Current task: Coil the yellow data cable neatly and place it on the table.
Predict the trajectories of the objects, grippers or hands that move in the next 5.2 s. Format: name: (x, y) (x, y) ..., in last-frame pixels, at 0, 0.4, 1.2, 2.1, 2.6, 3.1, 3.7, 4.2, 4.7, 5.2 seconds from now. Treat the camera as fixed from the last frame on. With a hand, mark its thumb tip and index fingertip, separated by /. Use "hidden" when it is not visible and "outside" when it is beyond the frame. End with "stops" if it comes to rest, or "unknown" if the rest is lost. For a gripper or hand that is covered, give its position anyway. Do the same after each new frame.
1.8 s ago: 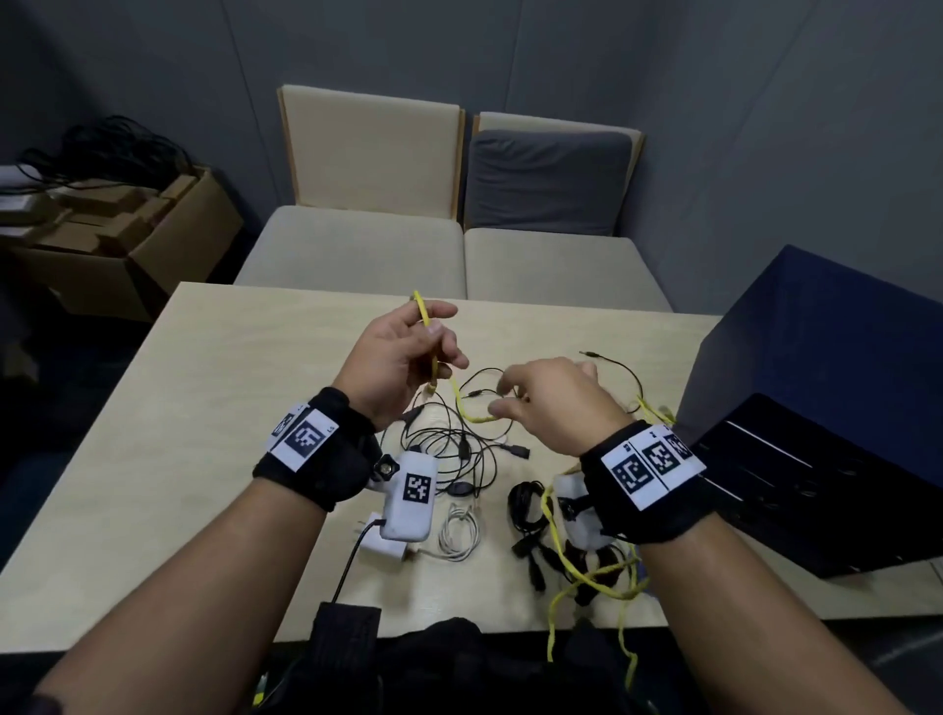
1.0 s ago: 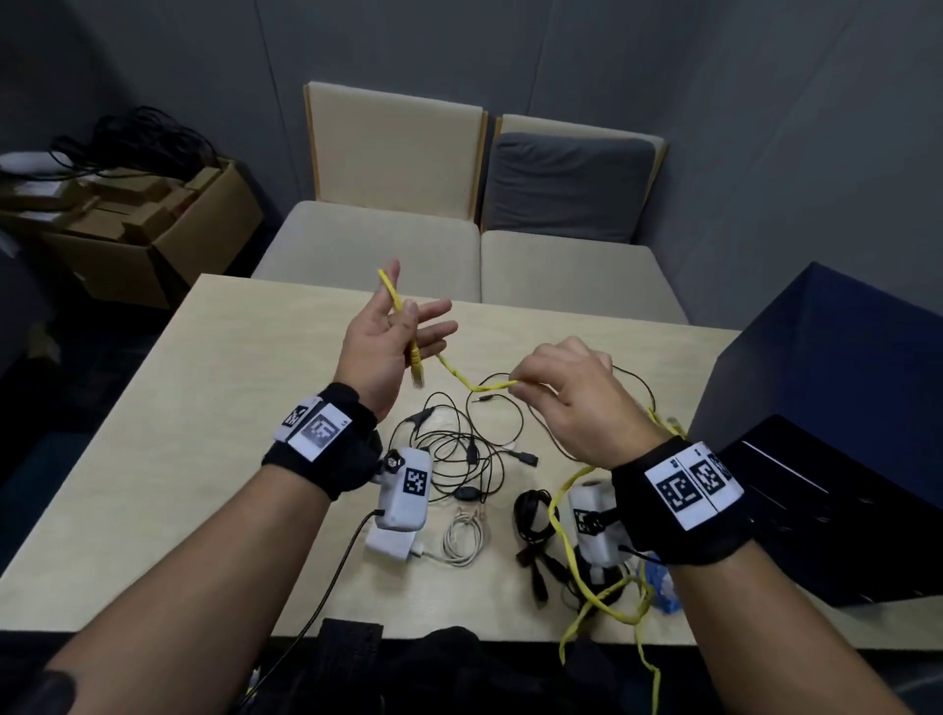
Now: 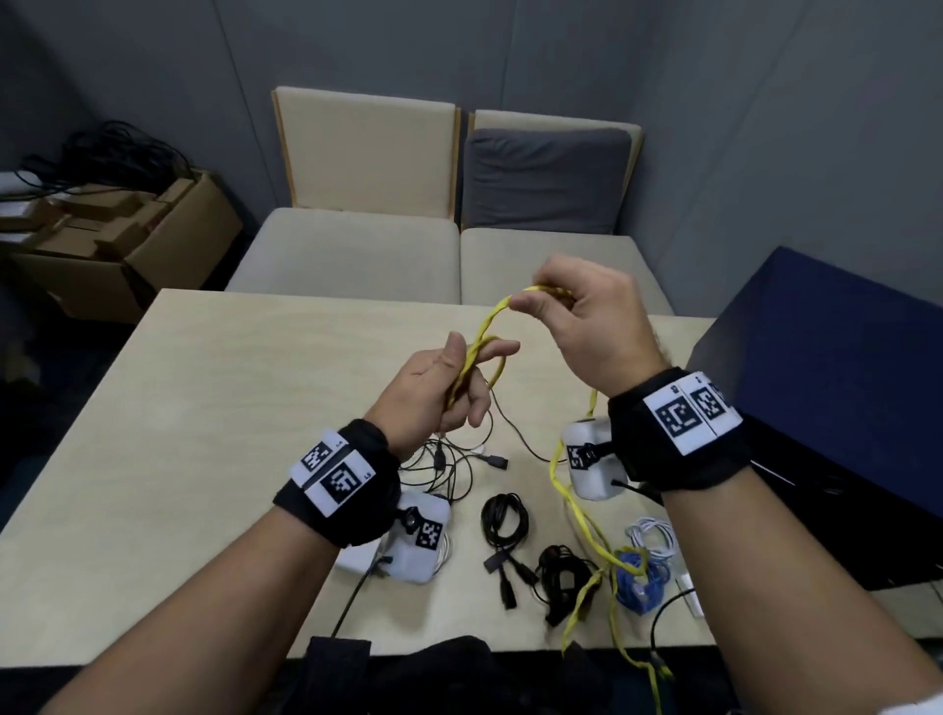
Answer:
yellow data cable: (483, 327) (502, 337) (473, 358) (456, 392) (445, 373) (504, 289) (447, 279) (471, 352) (456, 295) (424, 284)
left hand: (463, 328)/(492, 415) (495, 365)/(530, 347) (422, 280)/(428, 244) (434, 343)/(443, 279) (386, 298)/(384, 249) (442, 340)/(462, 353) (398, 270)/(412, 308) (440, 295)/(467, 340) (398, 273)/(417, 289) (361, 221)/(402, 204)
right hand: (507, 290)/(537, 303) (528, 287)/(547, 313) (472, 417)/(480, 407) (501, 410)/(485, 405) (501, 405)/(495, 392) (547, 305)/(550, 319) (616, 282)/(580, 314) (467, 308)/(463, 298) (582, 300)/(571, 300) (491, 368)/(484, 369)

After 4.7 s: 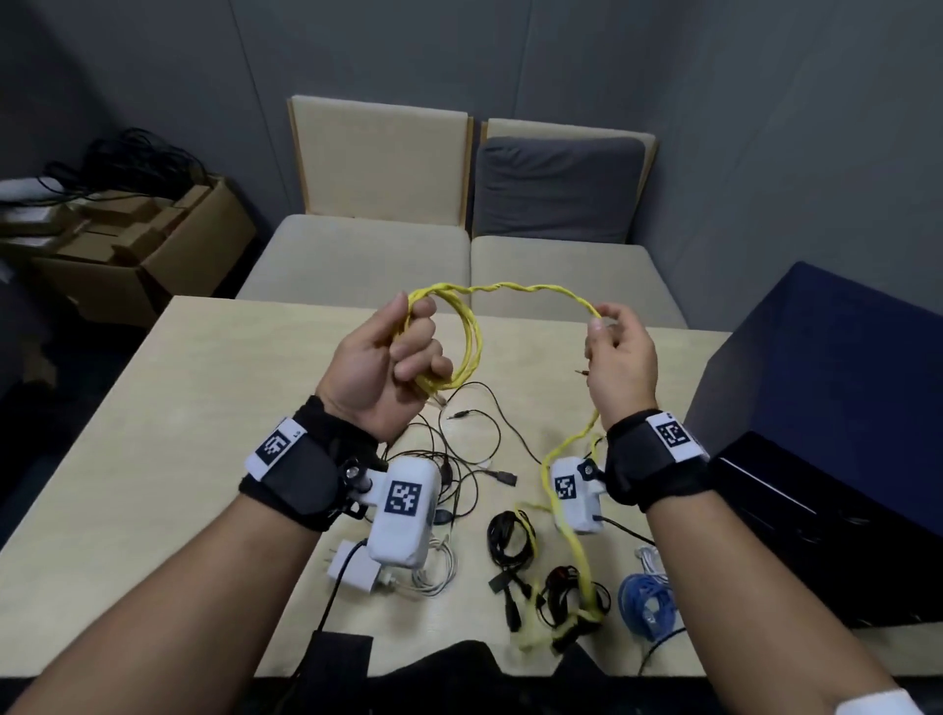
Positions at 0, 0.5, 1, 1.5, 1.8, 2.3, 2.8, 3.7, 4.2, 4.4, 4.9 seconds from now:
yellow data cable: (466, 313) (433, 300) (422, 302) (451, 366) (389, 296) (440, 323) (452, 315) (414, 295) (465, 348) (435, 315) (402, 307)
left hand: (407, 292)/(425, 309) (370, 238)/(412, 221) (442, 332)/(445, 320) (467, 374)/(447, 401) (407, 304)/(380, 323) (411, 332)/(402, 370) (412, 281)/(432, 296) (443, 312)/(448, 302) (486, 360)/(476, 389) (446, 316)/(451, 351) (390, 263)/(409, 319)
right hand: (594, 318)/(584, 317) (500, 386)/(493, 386) (461, 391)/(456, 391) (467, 378)/(473, 364) (456, 418)/(466, 366) (509, 331)/(525, 333) (516, 335)/(528, 345) (452, 407)/(435, 395) (520, 317)/(515, 347) (552, 311)/(545, 341) (510, 342)/(501, 341)

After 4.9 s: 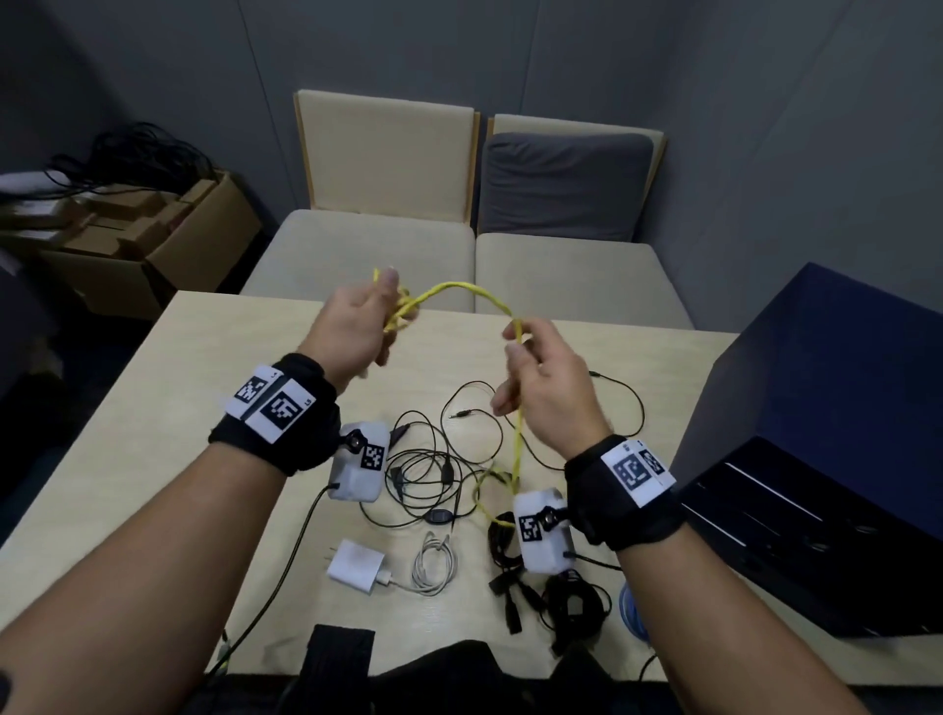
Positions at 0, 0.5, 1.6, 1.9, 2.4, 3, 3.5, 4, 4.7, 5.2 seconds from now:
yellow data cable: (404, 307) (470, 347) (396, 261) (385, 253) (399, 270) (494, 367) (467, 302) (391, 256) (415, 312) (468, 357)
left hand: (392, 262)/(411, 319) (468, 332)/(475, 358) (372, 233)/(393, 210) (352, 217)/(367, 202) (431, 274)/(441, 304) (481, 320)/(526, 382) (468, 282)/(505, 258) (409, 238)/(407, 215) (466, 333)/(446, 346) (495, 364)/(475, 406)
right hand: (512, 344)/(504, 343) (568, 291)/(567, 310) (509, 375)/(517, 398) (520, 387)/(516, 396) (498, 333)/(492, 322) (505, 306)/(528, 320) (530, 316)/(545, 348) (494, 399)/(494, 405) (466, 385)/(459, 378) (489, 366)/(492, 364)

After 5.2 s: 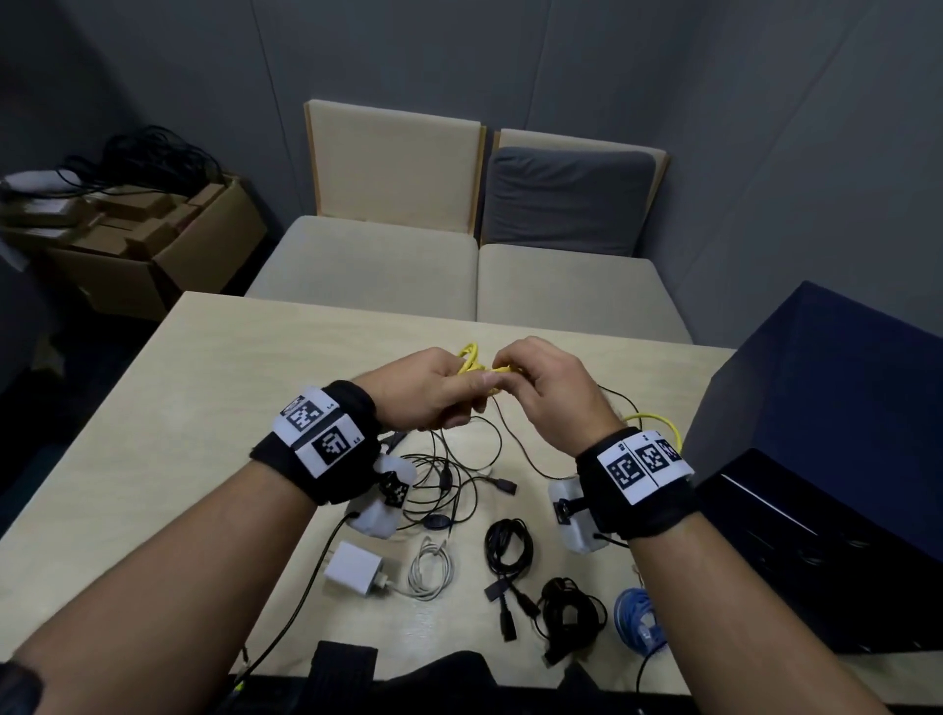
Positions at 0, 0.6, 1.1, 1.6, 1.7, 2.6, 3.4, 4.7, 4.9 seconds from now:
yellow data cable: (471, 363) (468, 400) (448, 339) (396, 319) (390, 316) (484, 413) (485, 392) (476, 372) (470, 364)
left hand: (498, 370)/(478, 410) (472, 359)/(458, 406) (411, 283)/(440, 303) (401, 303)/(410, 292) (410, 305)/(417, 296) (493, 407)/(468, 414) (474, 351)/(488, 350) (464, 332)/(479, 328) (454, 320)/(466, 306)
right hand: (492, 371)/(495, 370) (525, 364)/(546, 383) (477, 411)/(490, 425) (472, 448)/(464, 447) (471, 433)/(457, 424) (501, 379)/(479, 384) (514, 369)/(508, 370) (549, 343)/(507, 352) (482, 391)/(496, 400)

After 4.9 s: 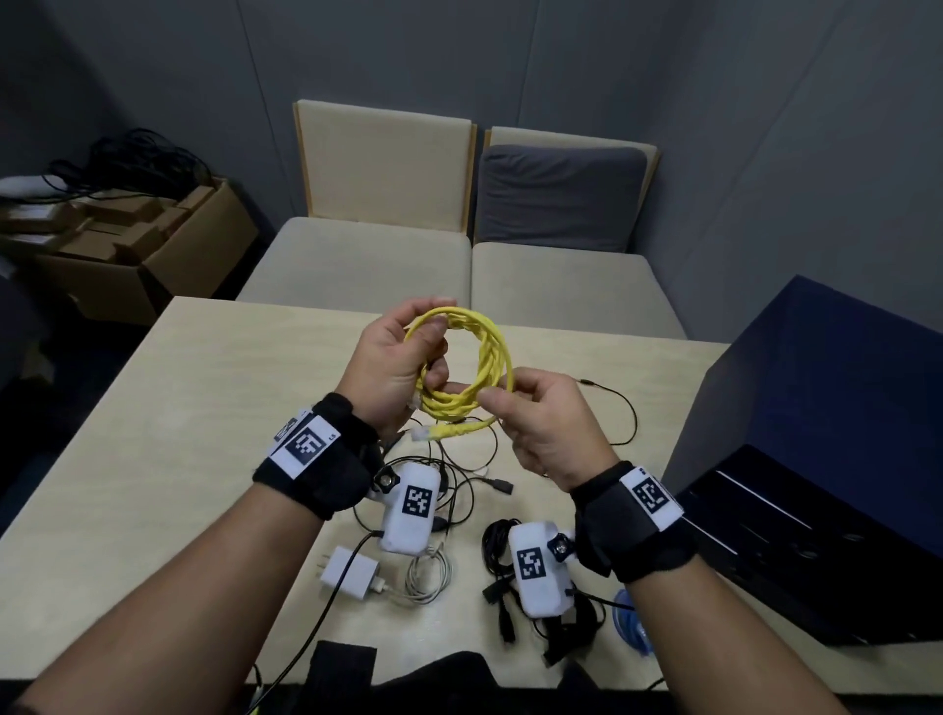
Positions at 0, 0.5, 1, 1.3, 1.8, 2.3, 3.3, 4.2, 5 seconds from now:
yellow data cable: (463, 367) (462, 381) (473, 375) (477, 391) (486, 419) (480, 443) (477, 405) (462, 402) (456, 443)
left hand: (445, 322)/(457, 309) (456, 341)/(474, 338) (456, 336)/(474, 337) (463, 346)/(481, 365) (507, 389)/(504, 374) (492, 371)/(493, 391) (462, 338)/(472, 360) (447, 338)/(452, 363) (435, 387)/(448, 398)
right hand: (475, 394)/(489, 403) (535, 334)/(521, 354) (496, 359)/(501, 375) (509, 373)/(509, 387) (517, 387)/(522, 412) (519, 397)/(516, 424) (526, 367)/(518, 375) (488, 441)/(475, 438) (484, 432)/(479, 432)

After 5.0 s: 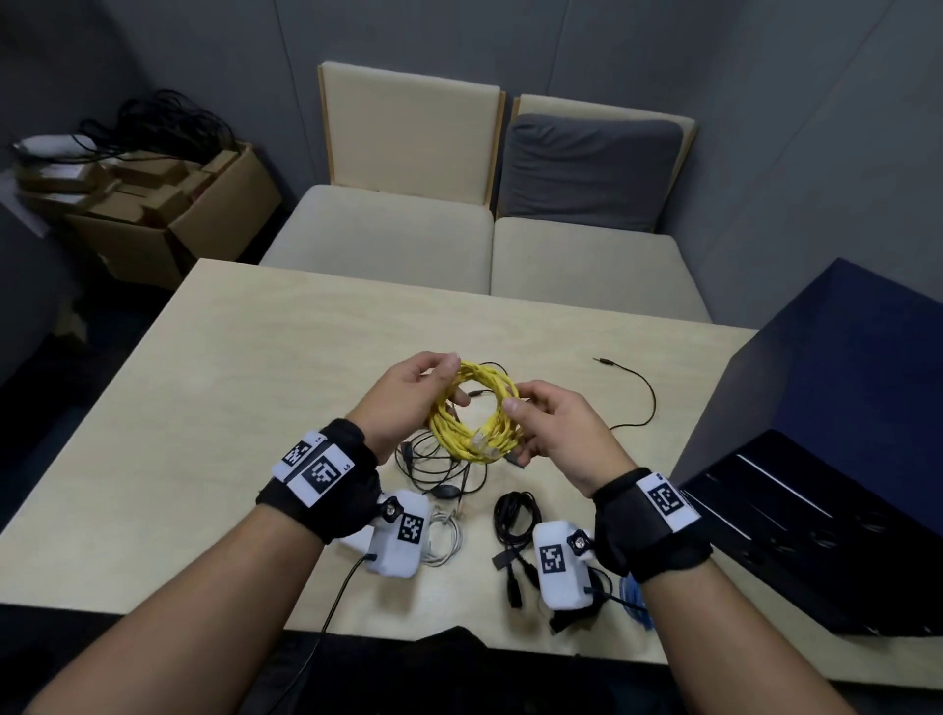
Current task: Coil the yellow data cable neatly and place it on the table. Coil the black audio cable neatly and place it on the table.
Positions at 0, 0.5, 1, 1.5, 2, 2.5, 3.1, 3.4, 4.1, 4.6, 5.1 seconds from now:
yellow data cable: (474, 411) (495, 489) (612, 495) (610, 504) (610, 505) (610, 505) (610, 505) (610, 505) (610, 505) (610, 505) hidden
black audio cable: (438, 469) (438, 469) (438, 469) (438, 469) (438, 469) (425, 432) (408, 330) (441, 320) (524, 398) (433, 399) (396, 388)
left hand: (456, 354)/(467, 367) (482, 454)/(479, 456) (592, 486)/(588, 466) (594, 496)/(598, 478) (543, 451)/(546, 431) (391, 446)/(398, 438) (428, 385)/(446, 353) (401, 292)/(421, 292) (322, 285)/(320, 279) (269, 263)/(289, 270) (354, 170)/(383, 182)
right hand: (502, 402)/(497, 402) (509, 488)/(515, 479) (626, 499)/(633, 506) (621, 505)/(629, 511) (603, 449)/(606, 446) (452, 463)/(446, 455) (482, 269)/(473, 257) (594, 255)/(590, 253) (659, 293)/(646, 285) (670, 299)/(655, 283) (411, 439)/(407, 395)

